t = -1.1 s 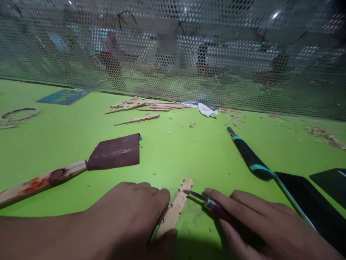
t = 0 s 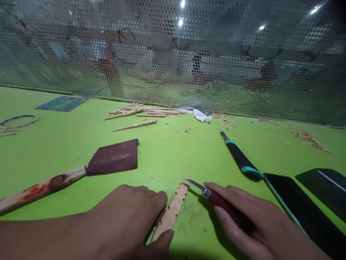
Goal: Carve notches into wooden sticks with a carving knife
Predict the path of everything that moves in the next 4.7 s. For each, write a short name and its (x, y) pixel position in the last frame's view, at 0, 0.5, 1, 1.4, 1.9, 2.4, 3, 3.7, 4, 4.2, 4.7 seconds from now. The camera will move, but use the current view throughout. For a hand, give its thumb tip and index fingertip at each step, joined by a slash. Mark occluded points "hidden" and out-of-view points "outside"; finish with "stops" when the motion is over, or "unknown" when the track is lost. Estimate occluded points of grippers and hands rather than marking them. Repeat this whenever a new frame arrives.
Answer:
notched flat wooden stick: (168, 219) (165, 225) (166, 225) (169, 218) (170, 212) (174, 217) (177, 231) (176, 224) stops
red-handled carving knife: (217, 200) (210, 222) (211, 218) (211, 217) (216, 206) (214, 210) (213, 215) (205, 213) (206, 215) (206, 216) (209, 219)
left hand: (163, 229)/(154, 231) (183, 205)/(156, 219) (177, 211)/(155, 216) (185, 229)/(153, 220) (182, 209)/(164, 219) (212, 212)/(194, 208) (220, 233)/(204, 227) (212, 215)/(204, 227) (212, 221)/(206, 223) (213, 224)/(205, 223) (213, 224)/(206, 224)
right hand: (220, 206)/(207, 201) (219, 229)/(197, 208) (218, 227)/(199, 207) (216, 227)/(198, 207) (212, 217)/(202, 206) (210, 222)/(203, 215) (211, 228)/(199, 215) (202, 225)/(193, 197) (203, 228)/(190, 197) (204, 229)/(189, 199) (206, 235)/(189, 215)

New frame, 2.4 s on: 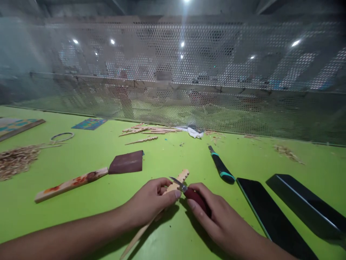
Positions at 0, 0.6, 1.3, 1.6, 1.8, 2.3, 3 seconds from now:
left hand: (186, 190)/(180, 195) (188, 198)/(183, 203) (187, 193)/(185, 205) (187, 196)/(186, 203) (187, 198)/(185, 203) (186, 197)/(186, 202) (178, 187)/(177, 197)
right hand: (188, 200)/(186, 200) (188, 205)/(182, 198) (185, 207)/(180, 189) (185, 208)/(178, 188) (185, 207)/(177, 190) (184, 207)/(176, 199) (189, 205)/(180, 190)

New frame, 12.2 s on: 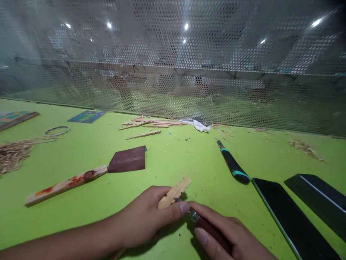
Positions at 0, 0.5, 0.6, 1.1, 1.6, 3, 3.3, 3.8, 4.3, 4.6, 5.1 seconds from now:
notched flat wooden stick: (163, 204) (164, 204) (164, 204) (164, 203) (165, 203) (163, 197) stops
red-handled carving knife: hidden hidden hidden (210, 207) (198, 211) (201, 199) (208, 192) (210, 180) (210, 183) (204, 190) (204, 190)
left hand: (193, 211)/(186, 217) (192, 209)/(184, 216) (193, 210)/(186, 217) (192, 209)/(185, 213) (196, 206)/(190, 209) (190, 193)/(181, 205) (188, 191)/(181, 205) (181, 180)/(171, 210) (180, 190)/(173, 206) (181, 192)/(174, 207) (179, 187)/(184, 195)

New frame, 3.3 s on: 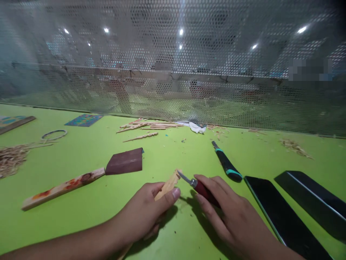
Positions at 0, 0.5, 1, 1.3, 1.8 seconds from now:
red-handled carving knife: (202, 190) (204, 179) (204, 182) (199, 189) (199, 189)
left hand: (182, 190)/(177, 204) (176, 180)/(167, 209) (175, 189)/(169, 205) (176, 192)/(169, 206) (174, 186)/(179, 194)
right hand: (199, 196)/(192, 181) (203, 186)/(196, 171) (202, 185)/(196, 171) (206, 178)/(200, 171) (221, 163)/(217, 152)

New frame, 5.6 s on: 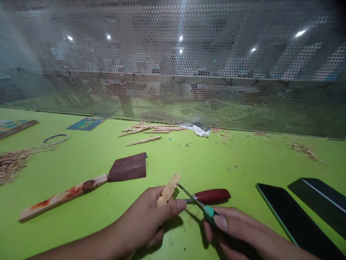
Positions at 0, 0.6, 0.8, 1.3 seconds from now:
notched flat wooden stick: (162, 202) (163, 204) (165, 209) (167, 222)
black and teal utility knife: (219, 220) (220, 222) (220, 225) (229, 239)
left hand: (187, 200)/(178, 207) (189, 201)/(180, 214) (193, 219)/(182, 217) (196, 250)/(179, 241)
right hand: (208, 212)/(208, 244) (207, 215)/(209, 244) (205, 217)/(208, 244) (216, 251)/(216, 252)

